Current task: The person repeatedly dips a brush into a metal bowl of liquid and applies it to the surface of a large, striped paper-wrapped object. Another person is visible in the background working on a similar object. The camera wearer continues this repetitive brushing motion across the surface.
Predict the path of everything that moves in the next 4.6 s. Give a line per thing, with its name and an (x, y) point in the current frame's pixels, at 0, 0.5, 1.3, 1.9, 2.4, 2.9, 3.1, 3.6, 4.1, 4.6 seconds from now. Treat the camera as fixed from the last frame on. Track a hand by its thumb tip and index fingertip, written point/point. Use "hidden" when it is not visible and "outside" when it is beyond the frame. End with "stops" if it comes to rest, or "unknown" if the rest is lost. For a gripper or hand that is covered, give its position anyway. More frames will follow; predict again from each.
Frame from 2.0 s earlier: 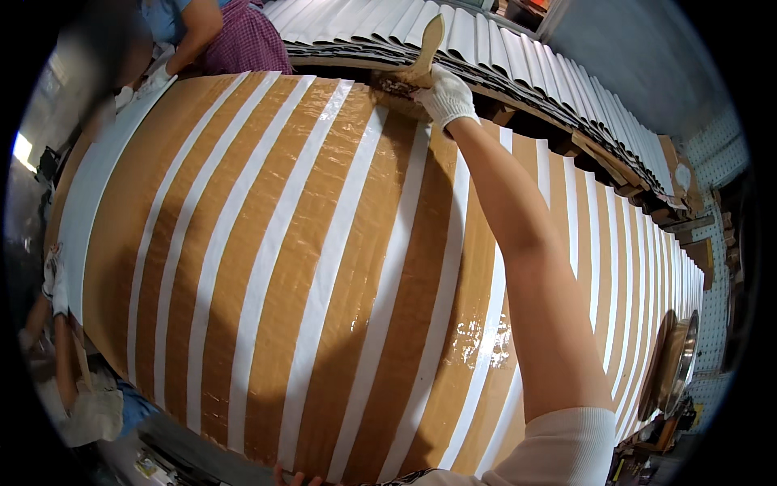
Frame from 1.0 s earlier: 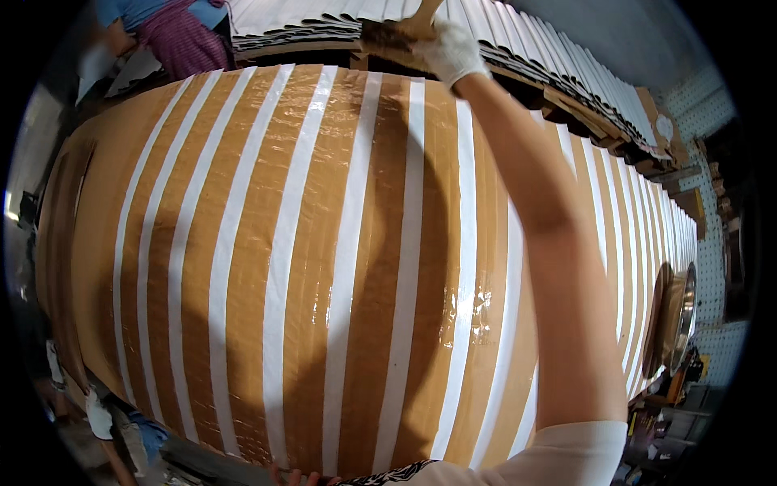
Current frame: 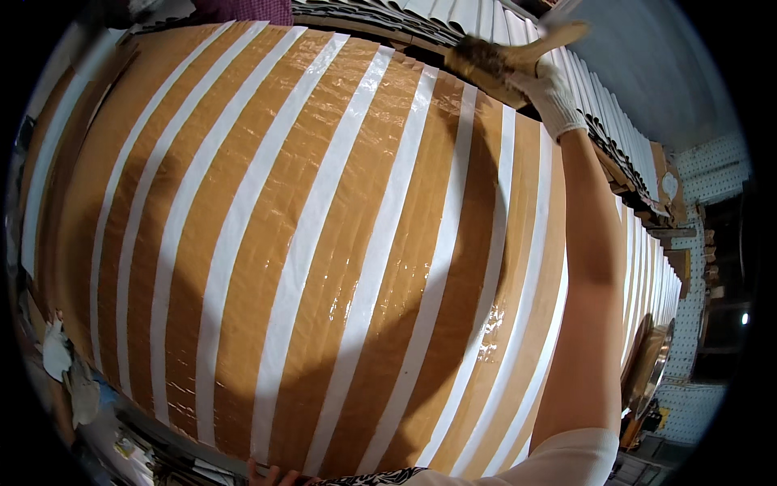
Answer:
wide wooden-handled brush: (500, 58) (481, 41) (401, 391) (316, 459) (340, 464) (369, 485) (396, 483) (508, 372) (310, 54) (580, 195)
left hand: (291, 479)/(299, 471) (293, 481)/(302, 473) (315, 455)/(324, 455) (301, 442)/(326, 444) (265, 469)/(278, 476) (239, 446)/(255, 448) (236, 444)/(252, 445) (245, 444)/(256, 439) (261, 462)/(262, 451) (245, 441)/(248, 436)
right hand: (505, 74)/(506, 65) (483, 54)/(487, 45) (379, 397)/(359, 382) (315, 460)/(292, 448) (343, 467)/(333, 458) (385, 482)/(378, 476) (388, 485)/(385, 475) (504, 389)/(498, 360) (310, 37)/(324, 48) (587, 170)/(586, 190)

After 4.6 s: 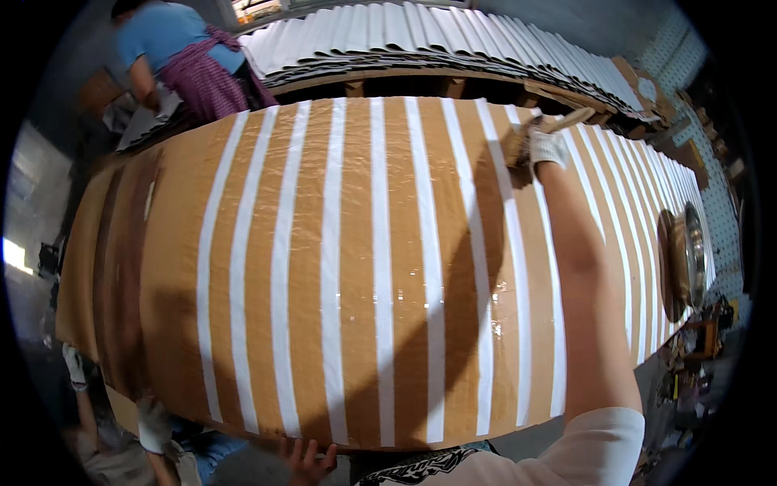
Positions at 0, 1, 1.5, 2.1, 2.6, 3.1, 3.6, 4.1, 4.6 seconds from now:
wide wooden-handled brush: (534, 137) (551, 210) (255, 237) (542, 277) (456, 329) (374, 376) (502, 381) (505, 372) (626, 333)
left hand: (334, 451)/(335, 443) (337, 437)/(338, 436) (335, 441)/(337, 435) (335, 436)/(337, 428) (326, 436)/(335, 429) (310, 455)/(298, 446) (287, 438)/(278, 422) (286, 440)/(273, 421) (412, 454)/(404, 442)
right hand: (527, 115)/(539, 131) (550, 194)/(557, 196) (253, 253)/(275, 230) (532, 264)/(530, 258) (443, 338)/(457, 318) (353, 383)/(370, 349) (494, 384)/(513, 359) (499, 381)/(512, 350) (633, 334)/(632, 321)

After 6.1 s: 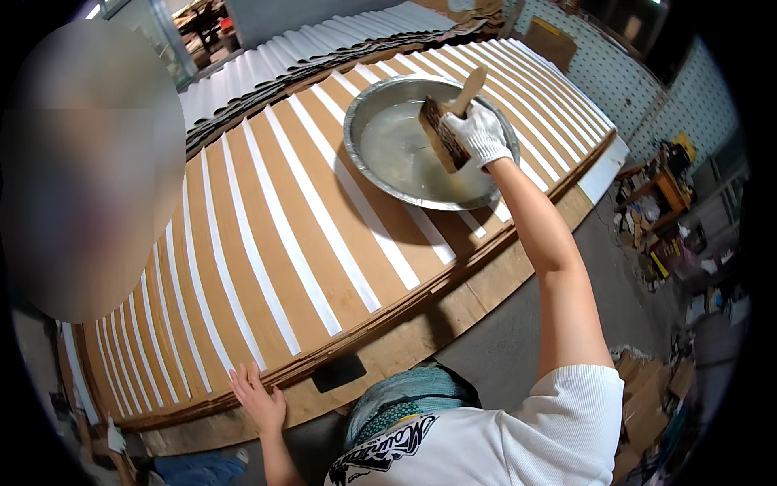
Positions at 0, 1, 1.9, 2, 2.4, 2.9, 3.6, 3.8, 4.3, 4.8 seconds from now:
wide wooden-handled brush: (452, 123) (313, 150) (152, 227) (153, 211) (151, 190) (198, 375) (170, 339) (200, 392) (224, 372) (211, 338)
left hand: (273, 391)/(253, 364) (213, 422)/(198, 403) (229, 426)/(220, 415) (234, 431)/(225, 419) (235, 435)/(223, 422) (208, 411)/(205, 402) (210, 414)/(204, 400) (208, 413)/(205, 402) (219, 426)/(208, 405) (228, 415)/(221, 395)
right hand: (445, 114)/(458, 113) (324, 130)/(321, 126) (160, 232)/(157, 222) (159, 215)/(156, 204) (157, 195)/(155, 184) (200, 358)/(187, 359) (179, 348)/(172, 340) (201, 385)/(192, 380) (224, 357)/(214, 352) (223, 338)/(208, 326)

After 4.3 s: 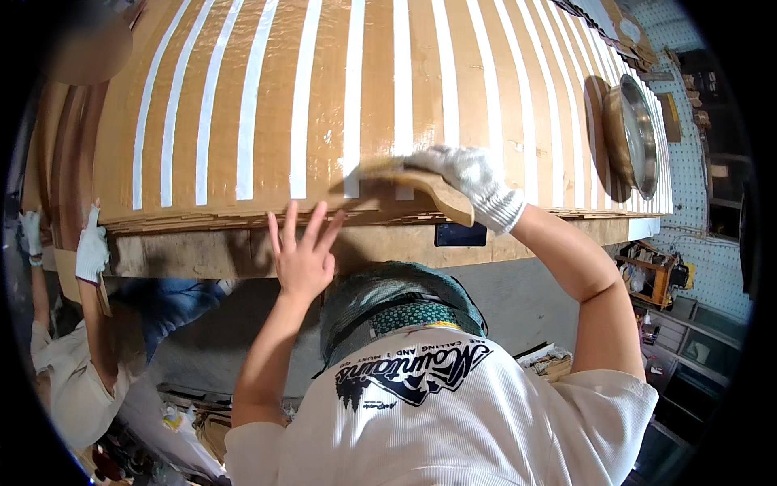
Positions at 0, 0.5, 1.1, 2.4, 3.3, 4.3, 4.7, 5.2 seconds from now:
wide wooden-handled brush: (413, 179) (427, 131) outside (462, 163) (435, 10) outside outside outside
left hand: (323, 248)/(345, 214) (357, 236)/(382, 207) (368, 256)/(378, 235) (356, 238)/(387, 208) (317, 244)/(337, 214) (322, 264)/(341, 242) (325, 262)/(346, 241) (339, 271)/(355, 248)
right hand: (436, 162)/(416, 148) (451, 140)/(437, 116) outside (468, 178)/(456, 164) (449, 23)/(459, 11) outside outside outside

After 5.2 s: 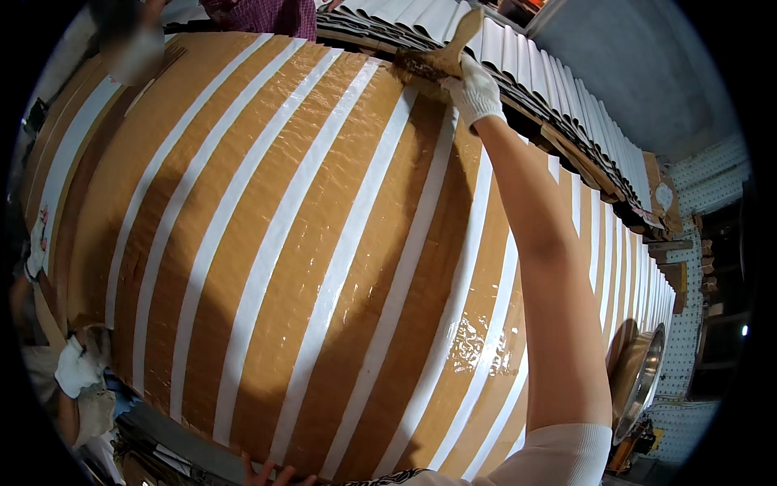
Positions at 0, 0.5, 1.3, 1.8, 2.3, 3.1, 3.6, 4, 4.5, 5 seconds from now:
wide wooden-handled brush: (438, 62) (482, 64) (529, 168) (365, 107) (557, 260) (493, 314) (354, 293) (430, 373) (320, 386) (467, 452)
left hand: (297, 483)/(316, 476) (283, 476)/(303, 467) (294, 467)/(300, 458) (297, 460)/(310, 456) (301, 457)/(313, 456) (298, 454)/(315, 454) (298, 453)/(321, 455) (296, 457)/(319, 460) (248, 454)/(246, 443) (235, 447)/(235, 436)
right hand: (444, 81)/(455, 61) (473, 74)/(487, 69) (535, 155)/(533, 154) (368, 104)/(383, 107) (562, 245)/(567, 245) (505, 318)/(522, 291) (353, 306)/(385, 260) (429, 383)/(459, 347) (304, 395)/(332, 356) (457, 449)/(485, 427)

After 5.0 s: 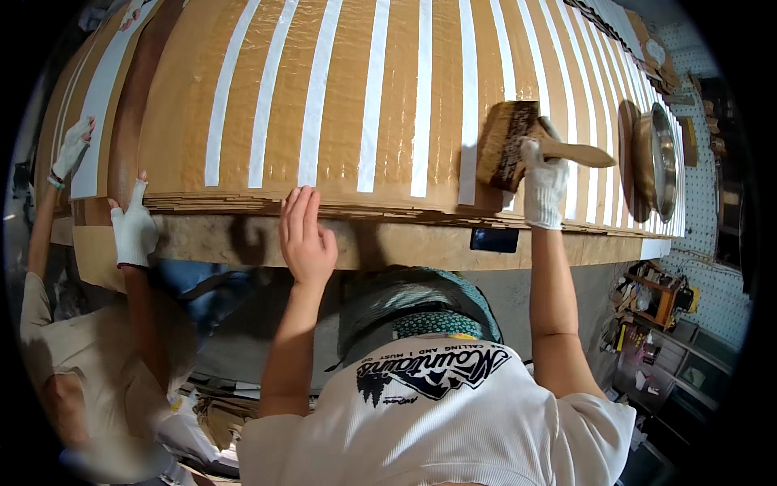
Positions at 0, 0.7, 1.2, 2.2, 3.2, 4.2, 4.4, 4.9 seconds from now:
wide wooden-handled brush: (531, 145) (499, 147) (607, 257) (641, 304) (673, 186) (692, 213) (695, 203) (682, 186)
round metal bowl: (658, 162) (658, 162) (658, 162) (658, 162) (662, 168) (681, 195) stops
left hand: (318, 224)/(319, 193) (319, 219)/(319, 194) (426, 242)/(439, 225) (634, 142)/(625, 134) (668, 135)/(649, 125) (678, 171)/(672, 172) (679, 191)/(675, 189) (648, 252)/(645, 250)
right hand: (521, 139)/(534, 116) (499, 151)/(506, 124) (620, 261)/(617, 247) (647, 310)/(648, 297) (679, 184)/(677, 177) (699, 215)/(694, 204) (700, 203)/(697, 197) (688, 182)/(683, 177)

